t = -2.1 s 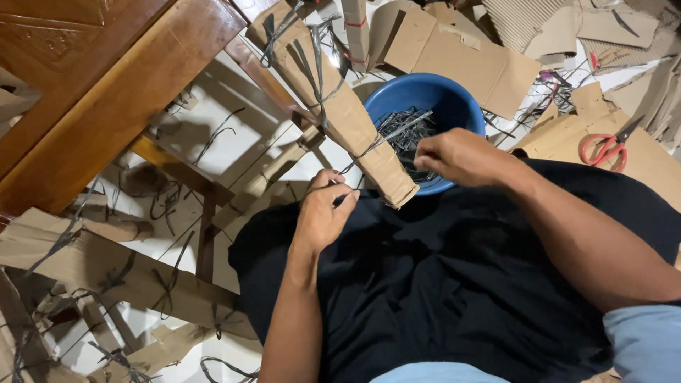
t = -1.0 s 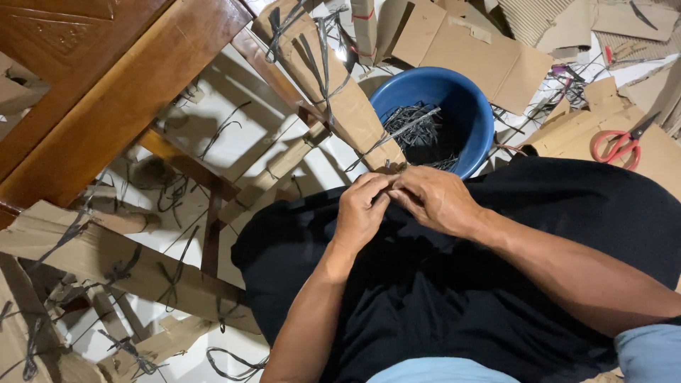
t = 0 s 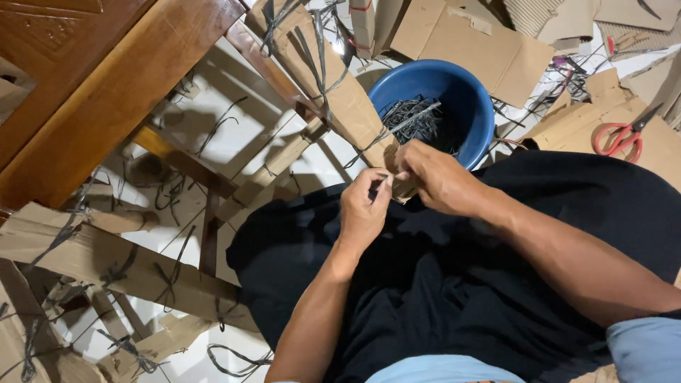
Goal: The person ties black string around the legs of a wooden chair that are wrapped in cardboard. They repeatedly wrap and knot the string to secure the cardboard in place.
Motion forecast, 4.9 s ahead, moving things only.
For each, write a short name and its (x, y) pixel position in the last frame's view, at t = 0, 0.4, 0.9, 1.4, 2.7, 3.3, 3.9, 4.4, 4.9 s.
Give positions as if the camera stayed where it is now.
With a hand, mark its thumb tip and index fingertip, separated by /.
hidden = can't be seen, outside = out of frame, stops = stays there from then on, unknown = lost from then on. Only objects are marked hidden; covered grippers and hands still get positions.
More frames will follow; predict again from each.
short black string: (390, 177) (379, 174) (384, 178) (387, 187) (377, 180) (393, 169) (383, 186) (387, 177) (384, 176)
left hand: (387, 179)/(389, 176) (382, 175)/(371, 167) (390, 186)/(378, 170) (394, 194)/(382, 181) (369, 183)/(374, 184) (382, 180)/(386, 187) (385, 185)/(384, 178) (383, 186)/(391, 184) (382, 179)/(375, 176)
right hand: (397, 174)/(404, 173) (394, 177)/(385, 176) (396, 184)/(394, 175) (398, 182)/(404, 184) (391, 180)/(395, 185) (402, 156)/(402, 169) (386, 186)/(393, 193) (385, 174)/(387, 177) (391, 175)/(395, 173)

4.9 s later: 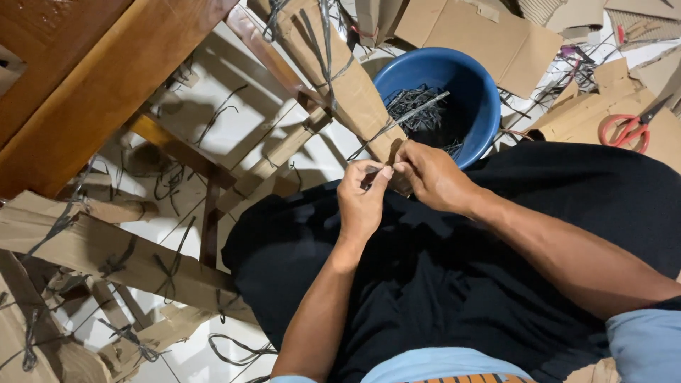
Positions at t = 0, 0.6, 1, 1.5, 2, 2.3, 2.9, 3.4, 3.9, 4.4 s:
left hand: (387, 170)/(380, 166) (385, 171)/(371, 160) (388, 172)/(371, 156) (384, 170)/(368, 156) (378, 164)/(366, 156) (371, 166)/(364, 157) (385, 182)/(363, 163) (384, 183)/(366, 162) (385, 182)/(365, 162) (384, 174)/(375, 165)
right hand: (396, 165)/(400, 164) (398, 169)/(396, 163) (399, 168)/(398, 160) (391, 170)/(388, 162) (391, 178)/(385, 174) (392, 180)/(387, 174) (388, 175)/(386, 170) (391, 181)/(386, 173) (389, 177)/(386, 171) (397, 166)/(400, 169)

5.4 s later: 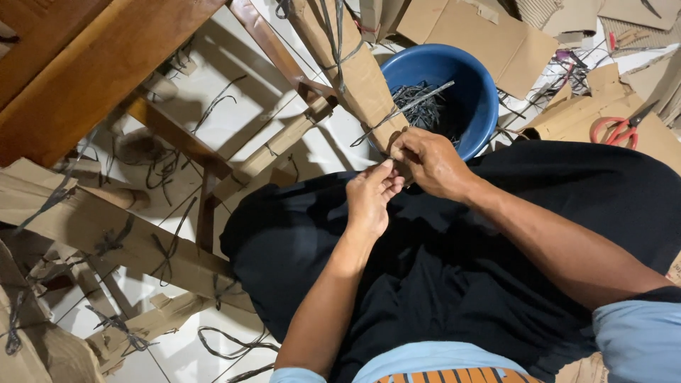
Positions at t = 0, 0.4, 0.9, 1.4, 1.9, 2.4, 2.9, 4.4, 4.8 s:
right hand: (392, 155)/(395, 155) (393, 153)/(401, 157) (396, 155)/(404, 159) (404, 149)/(409, 155) (403, 145)/(410, 152) (406, 143)/(413, 151) (408, 144)/(414, 153) (392, 150)/(395, 168) (401, 150)/(404, 168)

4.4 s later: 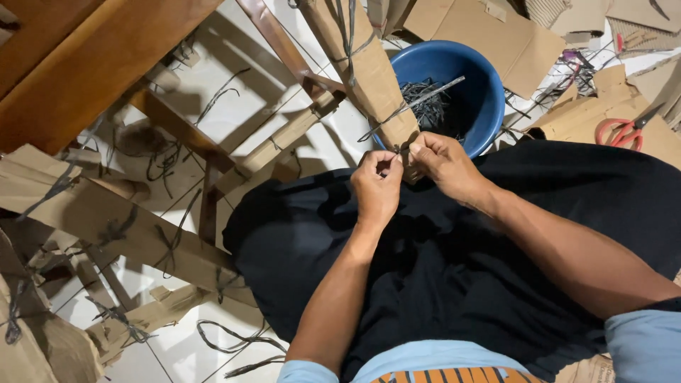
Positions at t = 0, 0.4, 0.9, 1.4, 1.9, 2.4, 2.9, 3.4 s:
left hand: (397, 159)/(393, 158) (391, 159)/(388, 153) (403, 158)/(392, 155) (400, 153)/(400, 158) (398, 154)/(399, 159) (355, 155)/(366, 155) (401, 156)/(378, 145) (406, 162)/(385, 145)
right hand: (398, 145)/(401, 164) (407, 146)/(410, 164) (410, 142)/(412, 159) (406, 140)/(408, 159) (409, 142)/(406, 155) (453, 125)/(445, 121) (423, 146)/(421, 134) (426, 151)/(420, 139)

